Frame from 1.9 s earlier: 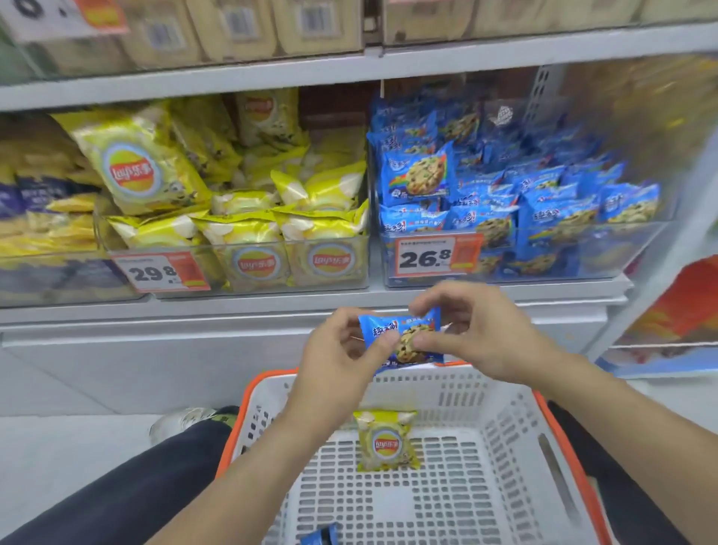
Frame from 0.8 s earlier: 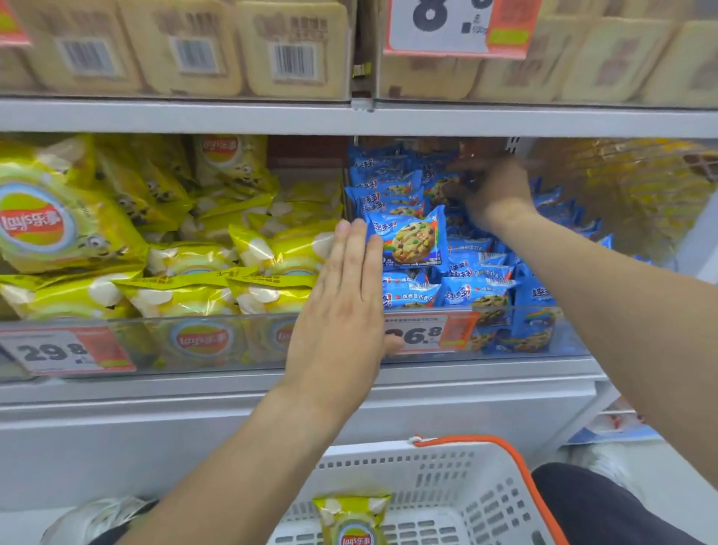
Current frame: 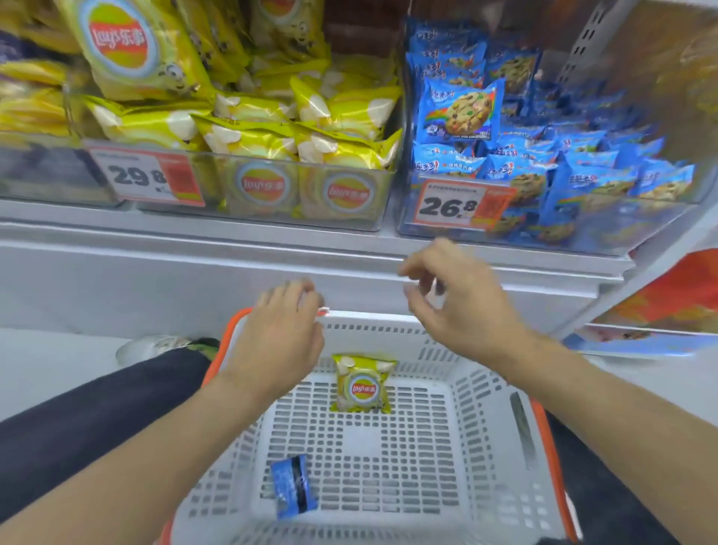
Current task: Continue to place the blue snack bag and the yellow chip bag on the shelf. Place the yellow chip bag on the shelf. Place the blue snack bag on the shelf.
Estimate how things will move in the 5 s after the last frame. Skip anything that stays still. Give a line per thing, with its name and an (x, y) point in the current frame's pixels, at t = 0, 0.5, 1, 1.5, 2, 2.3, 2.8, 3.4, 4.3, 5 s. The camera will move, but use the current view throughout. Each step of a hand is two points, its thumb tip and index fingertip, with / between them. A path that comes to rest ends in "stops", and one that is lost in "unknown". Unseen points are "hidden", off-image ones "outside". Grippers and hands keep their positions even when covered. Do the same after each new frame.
yellow Lay's chip bag: (363, 384) (359, 382) (346, 392) (289, 312) (283, 43) (272, 10) (273, 3) (278, 13) stops
blue cookie snack bag: (293, 485) (293, 485) (293, 485) (293, 485) (293, 485) (293, 485) (293, 485) (293, 485) (299, 484) (348, 322)
left hand: (315, 327)/(316, 308) (235, 393)/(242, 362) (241, 390)/(241, 359) (265, 320)/(268, 305) (199, 109)/(177, 74) (226, 154)/(206, 110) (232, 169)/(206, 114) (256, 277)/(262, 255) (283, 471)/(280, 471) (338, 339)/(350, 319)
right hand: (413, 284)/(406, 274) (355, 398)/(381, 372) (337, 396)/(362, 394) (275, 331)/(294, 295) (277, 65)/(315, 66) (274, 20)/(317, 2) (274, 13)/(322, 20) (288, 189)/(284, 180) (306, 495)/(315, 484) (362, 317)/(366, 329)

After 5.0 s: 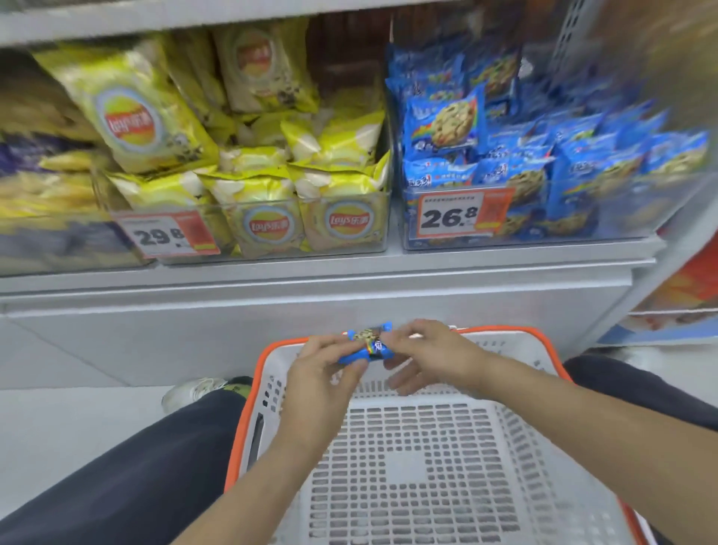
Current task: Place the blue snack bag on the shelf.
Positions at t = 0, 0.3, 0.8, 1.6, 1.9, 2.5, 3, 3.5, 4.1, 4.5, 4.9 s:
blue cookie snack bag: (368, 344) (414, 314) (484, 263) (504, 75) (490, 77) (500, 83) stops
left hand: (361, 362)/(369, 341) (392, 315)/(372, 289) (481, 270)/(464, 224) (463, 161)/(415, 118) (456, 163)/(413, 123) (454, 166)/(439, 114) (482, 122)/(452, 84) (519, 90)/(494, 40) (500, 119)/(491, 64) (499, 120)/(489, 69) (507, 115)/(495, 59)
right hand: (381, 337)/(388, 348) (433, 328)/(425, 305) (478, 278)/(495, 203) (495, 82)/(539, 61) (483, 94)/(525, 69) (469, 149)/(470, 108) (523, 134)/(529, 97) (542, 111)/(541, 89) (505, 83)/(501, 41) (541, 102)/(539, 87) (553, 97)/(551, 72)

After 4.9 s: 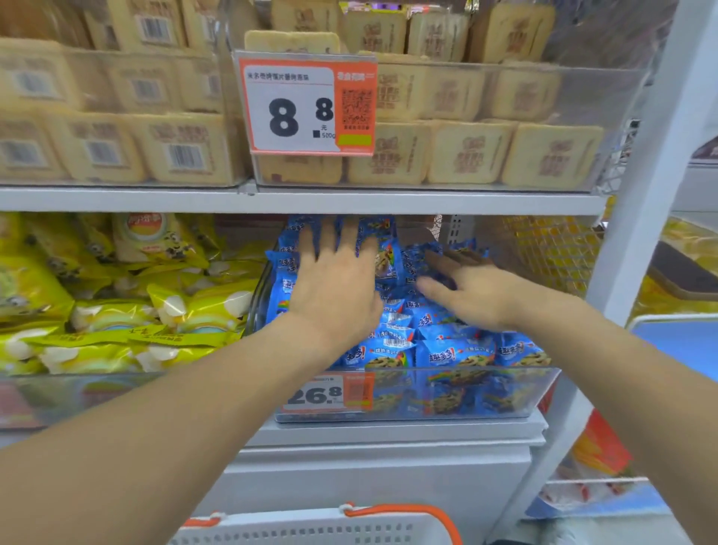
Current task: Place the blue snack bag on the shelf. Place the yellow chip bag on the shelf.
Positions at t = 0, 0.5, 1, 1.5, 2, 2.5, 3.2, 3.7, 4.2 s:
yellow Lay's chip bag: (22, 281) (22, 281) (22, 281) (29, 264) (104, 253) (146, 238) (128, 248) (113, 251) (113, 251)
yellow Lay's chip bag: (58, 252) (58, 252) (58, 252) (23, 248) outside (3, 244) (20, 245) outside outside
left hand: (374, 293)/(365, 243) (410, 383)/(394, 329) (38, 320)/outside outside (28, 296)/(18, 249) (49, 276)/(32, 241) (53, 280)/(54, 249) (49, 323)/(55, 288) (62, 333)/(65, 298)
right hand: (417, 279)/(424, 252) (415, 323)/(417, 287) (145, 326)/(148, 305) outside/(77, 251) (83, 252)/(148, 241) (143, 239)/(184, 228) (135, 256)/(178, 231) (151, 316)/(195, 282) (137, 320)/(180, 277)

